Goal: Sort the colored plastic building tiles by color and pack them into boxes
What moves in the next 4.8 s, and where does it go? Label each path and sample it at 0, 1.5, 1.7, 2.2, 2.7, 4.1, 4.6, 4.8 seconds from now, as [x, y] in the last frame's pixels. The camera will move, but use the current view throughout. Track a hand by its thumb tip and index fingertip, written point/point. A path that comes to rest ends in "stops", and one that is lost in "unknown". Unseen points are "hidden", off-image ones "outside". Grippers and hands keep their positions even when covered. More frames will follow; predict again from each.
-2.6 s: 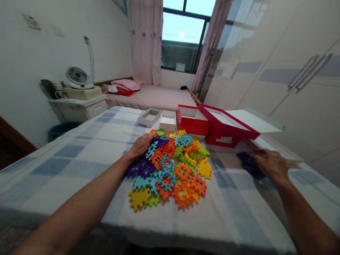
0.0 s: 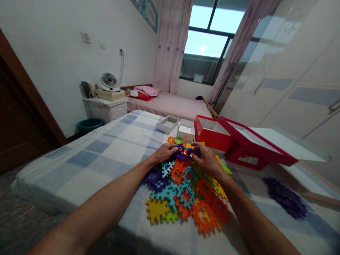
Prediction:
bunch of purple tiles: [184, 152] [185, 149] [191, 146] [187, 153] [276, 181] hidden hidden hidden
purple tile: [163, 176] [163, 176] [163, 176] [163, 176] [163, 176] [163, 176] [164, 167] [165, 165]
left hand: [179, 149]/[181, 153] [179, 143]/[184, 146] [182, 156]/[184, 149] [182, 146]/[182, 143] [175, 139]/[175, 143] [165, 131]/[170, 139] [154, 127]/[163, 135] [155, 127]/[164, 135]
right hand: [194, 155]/[190, 147] [191, 148]/[189, 147] [195, 145]/[195, 143] [187, 153]/[184, 150] [277, 178]/[275, 175] [177, 158]/[172, 160] [167, 166]/[167, 162] [163, 169]/[166, 160]

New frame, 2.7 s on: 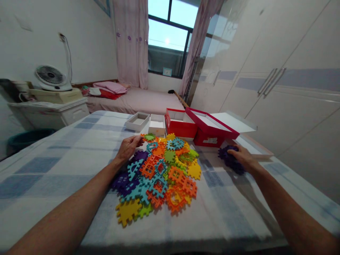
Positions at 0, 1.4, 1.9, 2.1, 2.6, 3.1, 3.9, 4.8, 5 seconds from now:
purple tile: [126, 177] [126, 177] [133, 166] [134, 164] [133, 164] [137, 156] [136, 155] [221, 156] hidden
left hand: [142, 136]/[145, 140] [130, 130]/[140, 136] [117, 127]/[131, 133] [119, 127]/[132, 134] [120, 127]/[132, 134] [118, 128]/[131, 133] [118, 127]/[132, 133] [122, 130]/[132, 135] [121, 129]/[132, 135]
right hand: [228, 150]/[228, 148] [146, 154]/[142, 157] [137, 164]/[138, 160] [134, 169]/[137, 159] [132, 174]/[132, 160] [142, 159]/[143, 156] [139, 161]/[136, 151] [227, 147]/[226, 145] [205, 148]/[202, 145]

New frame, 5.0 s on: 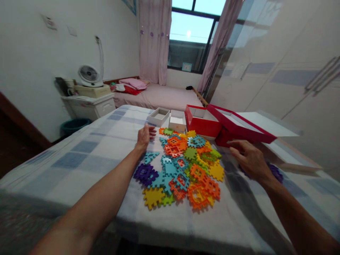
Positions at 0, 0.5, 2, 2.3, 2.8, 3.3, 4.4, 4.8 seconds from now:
stack of purple tiles: [146, 174] [142, 171] [219, 149] [253, 159] hidden hidden hidden hidden
left hand: [146, 122]/[155, 129] [143, 120]/[153, 128] [147, 123]/[154, 129] [149, 123]/[155, 130] [155, 124]/[158, 131] [159, 127]/[160, 133] stops
right hand: [230, 149]/[227, 146] [140, 179]/[145, 168] [220, 147]/[218, 141] [261, 155]/[260, 149] [211, 143]/[210, 140] [218, 146]/[211, 148] [215, 155]/[209, 149] [213, 154]/[208, 146]

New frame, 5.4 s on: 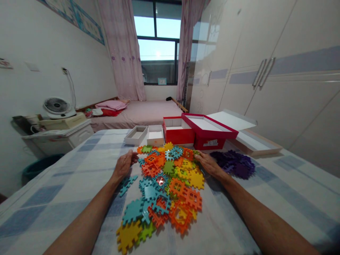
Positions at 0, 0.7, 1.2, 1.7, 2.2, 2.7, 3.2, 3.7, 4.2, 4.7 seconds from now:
lime green tiles: [197, 155] [220, 148] [268, 167] [277, 172] stops
bunch of lime green tiles: hidden hidden hidden [189, 164] [190, 164] [181, 174] [181, 173] [183, 173] [191, 162] [174, 172]
right hand: [195, 154]/[190, 155] [225, 150]/[217, 145] [264, 167]/[260, 159] [192, 166]/[191, 163] [194, 160]/[192, 159] [185, 172]/[187, 177] [186, 175]/[181, 172] [189, 171]/[180, 168] [196, 156]/[191, 152] [175, 178]/[179, 170]

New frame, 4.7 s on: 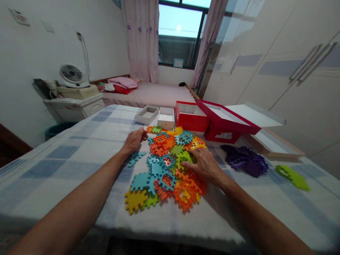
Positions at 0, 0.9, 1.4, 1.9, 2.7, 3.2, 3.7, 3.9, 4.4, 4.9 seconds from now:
bunch of lime green tiles: [183, 156] [192, 146] [300, 166] [289, 173] stops
right hand: [183, 162]/[187, 155] [194, 154]/[196, 142] [287, 163]/[300, 162] [293, 160]/[297, 156] [193, 155]/[192, 158] [188, 157]/[186, 151] [190, 158]/[193, 160] [185, 165]/[187, 163] [191, 155]/[191, 153] [193, 158]/[190, 153]

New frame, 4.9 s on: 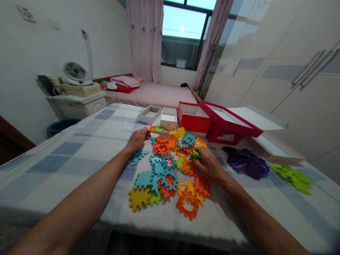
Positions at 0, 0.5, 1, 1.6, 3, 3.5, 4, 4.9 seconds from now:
bunch of lime green tiles: [194, 155] [199, 152] [193, 156] [187, 162] hidden [296, 181] [308, 189] [308, 189]
teal tile: [186, 140] [186, 140] [186, 140] [186, 140] [186, 140] [186, 140] [186, 140] [190, 149]
right hand: [196, 159]/[193, 153] [197, 159]/[196, 157] [196, 159]/[196, 159] [193, 164]/[188, 160] unknown

